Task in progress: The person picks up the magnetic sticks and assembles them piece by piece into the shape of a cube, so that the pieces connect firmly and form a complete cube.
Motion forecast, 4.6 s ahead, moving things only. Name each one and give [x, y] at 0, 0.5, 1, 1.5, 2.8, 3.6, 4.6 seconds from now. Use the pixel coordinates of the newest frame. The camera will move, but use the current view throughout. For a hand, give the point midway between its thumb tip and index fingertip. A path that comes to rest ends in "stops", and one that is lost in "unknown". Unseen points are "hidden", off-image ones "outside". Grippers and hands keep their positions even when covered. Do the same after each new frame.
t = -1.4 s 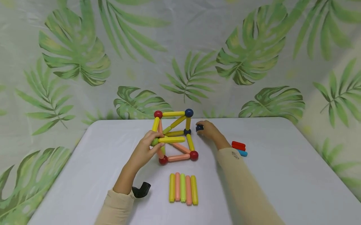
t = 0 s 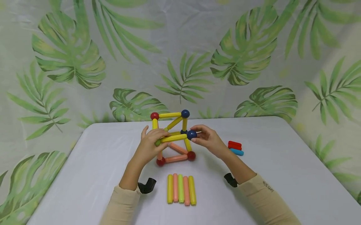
long yellow magnetic stick: [192, 190] [192, 190] [193, 192] [197, 153] [191, 148] stops
long yellow magnetic stick: [170, 189] [170, 189] [170, 189] [170, 189] [170, 189] [169, 189] [162, 187]
short blue magnetic stick: [237, 152] [237, 152] [237, 152] [237, 152] [237, 152] [238, 152] [195, 162]
left hand: [173, 139] [173, 139] [173, 139] [173, 139] [170, 137] [174, 180] [170, 183]
right hand: [194, 134] [198, 149] [190, 185] [196, 152] [200, 143] [235, 153] [198, 163]

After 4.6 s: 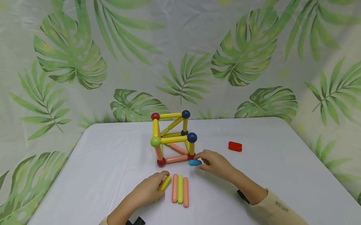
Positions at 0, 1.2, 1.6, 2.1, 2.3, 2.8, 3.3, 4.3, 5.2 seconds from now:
long yellow magnetic stick: [162, 187] [163, 187] [163, 186] [166, 166] [169, 160] [172, 157] [172, 154] [171, 152] [171, 149]
short blue magnetic stick: [195, 162] [185, 156] stops
left hand: [171, 183] [171, 184] [171, 183] [171, 164] [174, 158] [177, 155] [173, 153] [163, 144] [166, 148]
right hand: [198, 164] [195, 157] [191, 153] stops

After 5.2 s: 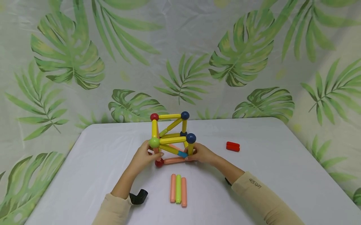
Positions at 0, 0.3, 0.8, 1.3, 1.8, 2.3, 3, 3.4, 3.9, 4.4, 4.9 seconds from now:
magnetic stick cube frame: [172, 139] [172, 139] [183, 137] [183, 137] [185, 136] [191, 138] stops
dark blue magnetic ball: [191, 138] [191, 138] [188, 144] [188, 144] [182, 143] [173, 140] stops
long yellow magnetic stick: [191, 149] [191, 150] [188, 156] [188, 156] [182, 156] [175, 152] stops
short blue magnetic stick: [183, 154] [183, 154] [181, 155] [180, 155] [176, 150] hidden hidden hidden hidden hidden hidden
long pink magnetic stick: [184, 192] [184, 192] [184, 192] [184, 192] [184, 192] [184, 192] [184, 192] [189, 195] [193, 154] [192, 139] [192, 140]
left hand: [164, 148] [162, 157] [166, 145] [176, 134] [187, 142] [179, 140] [173, 141] [177, 140] stops
right hand: [187, 155] [190, 157] [191, 162] [206, 140] [204, 145] [207, 154] [194, 180] [187, 193] [192, 154] [192, 139] [193, 140]

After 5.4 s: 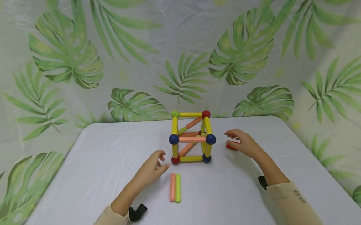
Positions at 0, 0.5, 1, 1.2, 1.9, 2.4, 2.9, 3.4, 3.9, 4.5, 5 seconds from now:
long pink magnetic stick: [173, 187] [171, 189] [165, 185] [162, 180] [160, 177] [161, 176] [170, 168] [182, 157] [186, 155] stops
short red magnetic stick: [231, 147] [232, 149] [229, 159] [218, 165] [199, 157] stops
left hand: [171, 158] [177, 180] [174, 179] [170, 173] [167, 171] [169, 170] [177, 164] [189, 157] [195, 156] [192, 150] [188, 153]
right hand: [226, 137] [233, 149] [231, 161] [220, 166] [201, 158] [213, 159] [204, 155] stops

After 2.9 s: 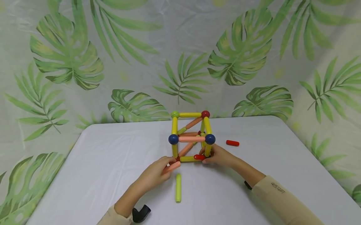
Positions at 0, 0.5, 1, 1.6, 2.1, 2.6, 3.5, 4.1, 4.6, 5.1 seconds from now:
long pink magnetic stick: [170, 168] [182, 157] [186, 155] [185, 153] [184, 153] [186, 153] [186, 152] stops
left hand: [177, 164] [189, 157] [194, 156] [192, 150] [188, 153] [187, 152] [186, 146] [186, 142] stops

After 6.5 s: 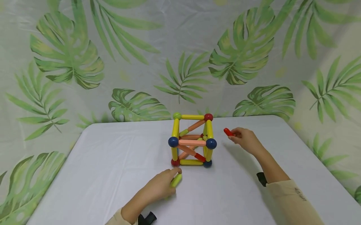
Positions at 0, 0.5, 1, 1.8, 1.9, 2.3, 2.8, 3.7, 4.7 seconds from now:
short red magnetic stick: [229, 133] [207, 128] [203, 132] [201, 133] stops
long lime green magnetic stick: [173, 184] [172, 183] [173, 173] [187, 124] [187, 124] [187, 123] [189, 119] [186, 119] [188, 123]
left hand: [180, 181] [178, 179] [180, 171] [190, 126] [190, 126] [189, 124] [191, 120] [186, 113] [183, 114]
right hand: [231, 136] [210, 132] [206, 136] [204, 137] stops

